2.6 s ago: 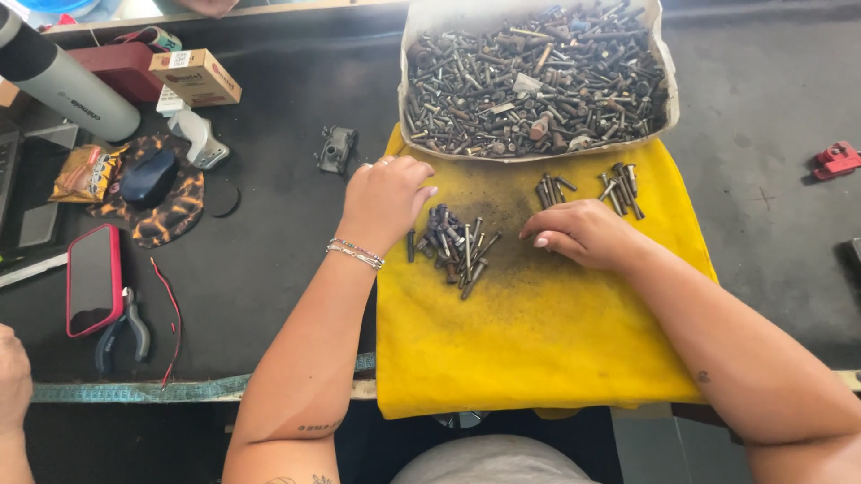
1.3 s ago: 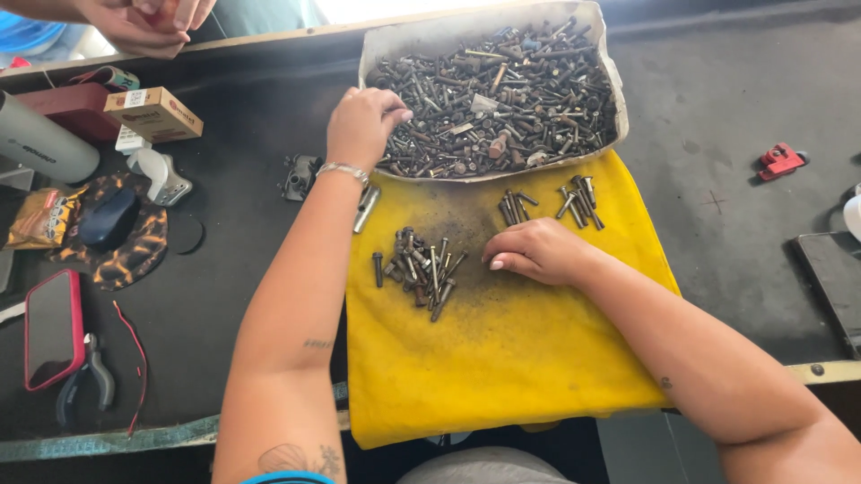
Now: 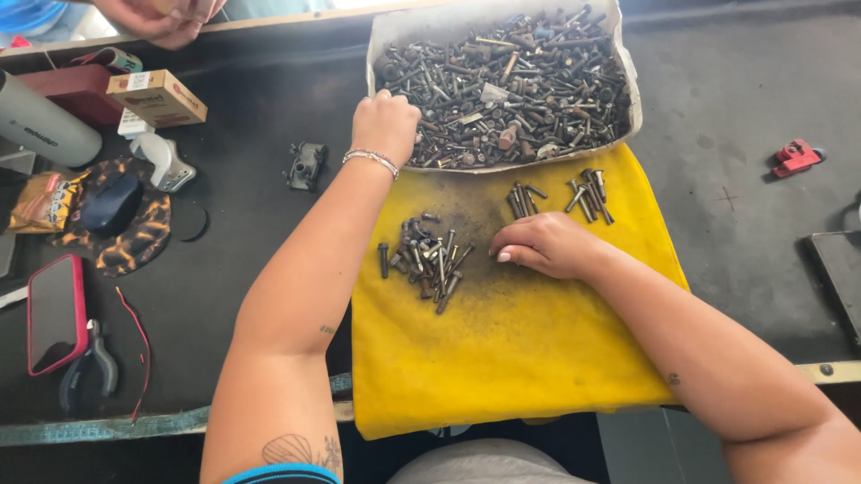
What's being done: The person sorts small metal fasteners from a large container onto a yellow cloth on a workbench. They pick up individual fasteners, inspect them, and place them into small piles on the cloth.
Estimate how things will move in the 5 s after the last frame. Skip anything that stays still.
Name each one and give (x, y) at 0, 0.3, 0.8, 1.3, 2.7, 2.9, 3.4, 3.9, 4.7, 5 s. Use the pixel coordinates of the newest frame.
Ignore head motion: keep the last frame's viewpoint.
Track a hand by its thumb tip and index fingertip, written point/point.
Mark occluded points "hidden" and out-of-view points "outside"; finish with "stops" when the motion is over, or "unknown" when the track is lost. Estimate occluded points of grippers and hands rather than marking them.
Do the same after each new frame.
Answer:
left hand: (413, 136)/(408, 127) (384, 124)/(399, 140) (400, 121)/(401, 132) (403, 108)/(416, 111) (378, 126)/(375, 130) (376, 126)/(375, 133) (378, 127)/(378, 132) (383, 130)/(379, 135) (384, 132)/(381, 134) (386, 133)/(386, 139)

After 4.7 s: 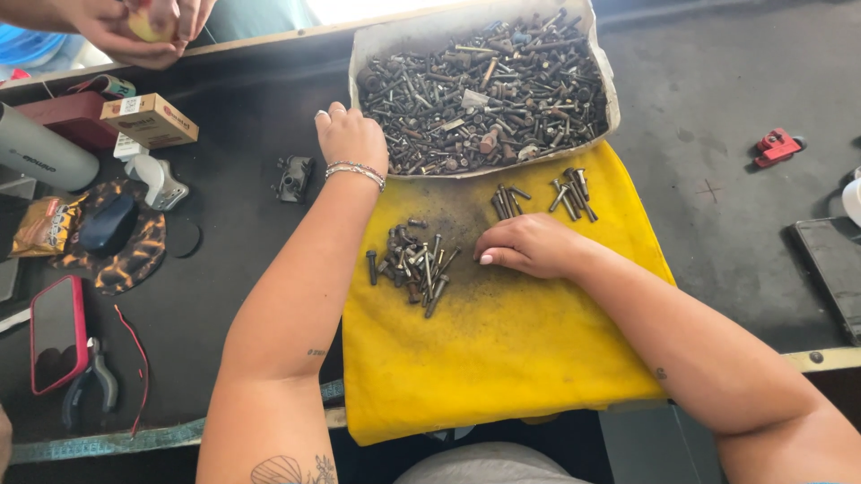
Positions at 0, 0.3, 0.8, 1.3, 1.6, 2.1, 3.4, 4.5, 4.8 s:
left hand: (367, 140)/(365, 143) (369, 141)/(370, 147) (371, 143)/(368, 147) (406, 182)/(404, 181) (440, 247)/(433, 241) (407, 244)/(395, 242) (426, 175)/(411, 179) (407, 179)/(404, 170) (409, 247)/(415, 242)
right hand: (478, 257)/(477, 255) (478, 256)/(477, 256) (477, 256)/(478, 257) (476, 248)/(468, 240) (476, 261)/(465, 236) (477, 263)/(472, 249) stops

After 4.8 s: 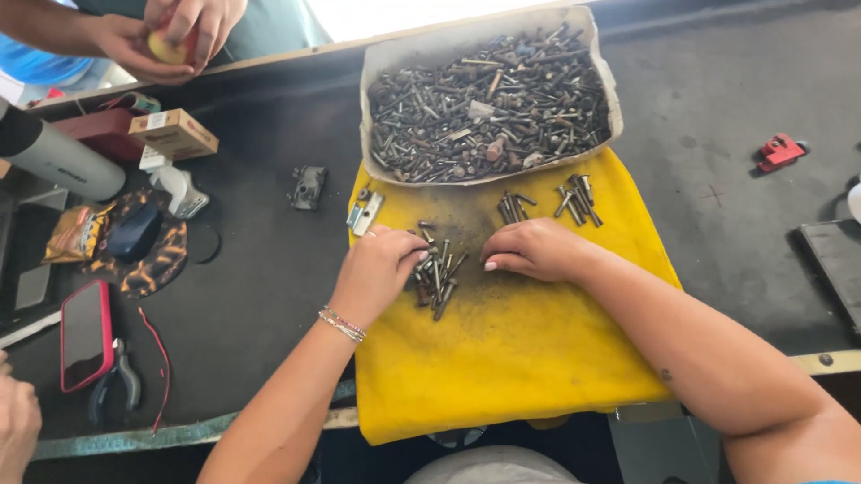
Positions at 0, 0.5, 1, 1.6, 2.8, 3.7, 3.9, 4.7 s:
left hand: (420, 252)/(425, 248) (451, 308)/(453, 267) (418, 327)/(418, 223) (436, 325)/(438, 229) (433, 292)/(433, 239) (453, 296)/(455, 267) (445, 290)/(448, 262) (411, 243)/(411, 219)
right hand: (483, 265)/(484, 259) (487, 265)/(482, 259) (472, 305)/(464, 267) (454, 318)/(447, 280) (471, 272)/(469, 257) (537, 94)/(548, 81) (537, 77)/(555, 75) (439, 270)/(443, 265)

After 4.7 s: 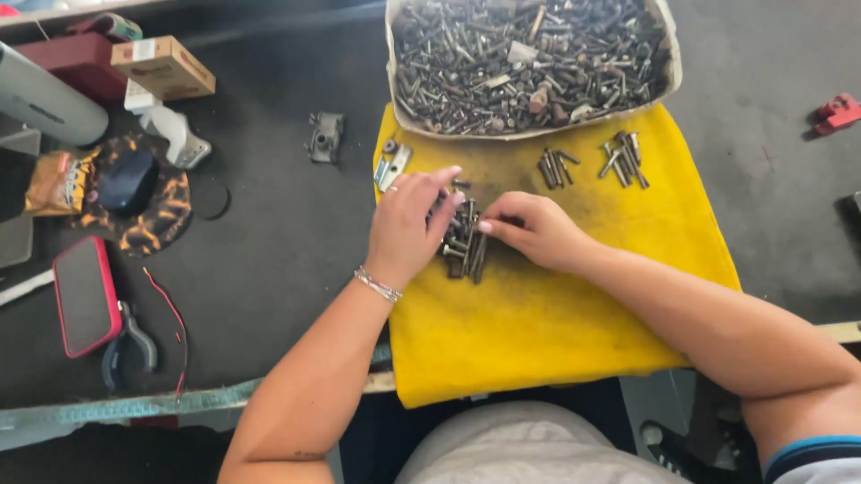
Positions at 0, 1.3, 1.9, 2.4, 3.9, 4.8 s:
long thin silver screw: outside outside outside outside outside (454, 263)
left hand: (460, 198)/(461, 172) (474, 228)/(493, 197) (485, 238)/(499, 206) (487, 235)/(502, 206) outside (476, 215)/(476, 206)
right hand: (483, 228)/(485, 223) (500, 235)/(496, 225) (498, 234)/(497, 224) (500, 235)/(499, 224) (509, 223)/(501, 214) (495, 248)/(489, 220)

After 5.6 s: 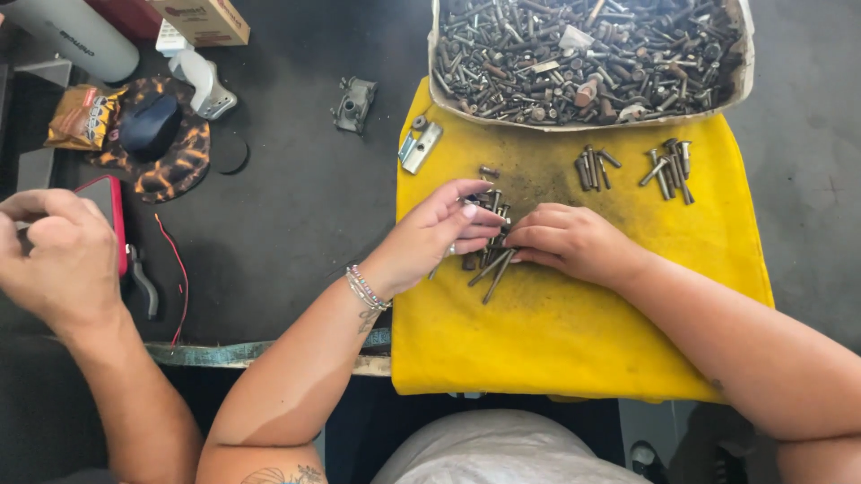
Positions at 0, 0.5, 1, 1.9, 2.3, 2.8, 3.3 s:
long thin silver screw: (443, 255) (479, 279) (431, 232) (435, 237) (436, 239) (435, 238) (430, 233)
long dark steel screw: (498, 276) (495, 266) (438, 214) (446, 222) (447, 222) (446, 222) (440, 215)
bunch of long dark screws: hidden hidden (492, 237) (498, 231) (501, 238) (506, 242) (516, 225)
left hand: (472, 209)/(487, 185) (498, 229)/(521, 215) (443, 173)/(455, 160) (455, 177)/(466, 169) (456, 178)/(467, 171) (454, 177)/(464, 172) (445, 171)/(458, 164)
right hand: (507, 254)/(506, 243) (507, 252)/(508, 234) (519, 217)/(502, 201) (512, 225)/(504, 201) (511, 231)/(514, 207) (524, 222)/(527, 213) (539, 232)/(547, 207)

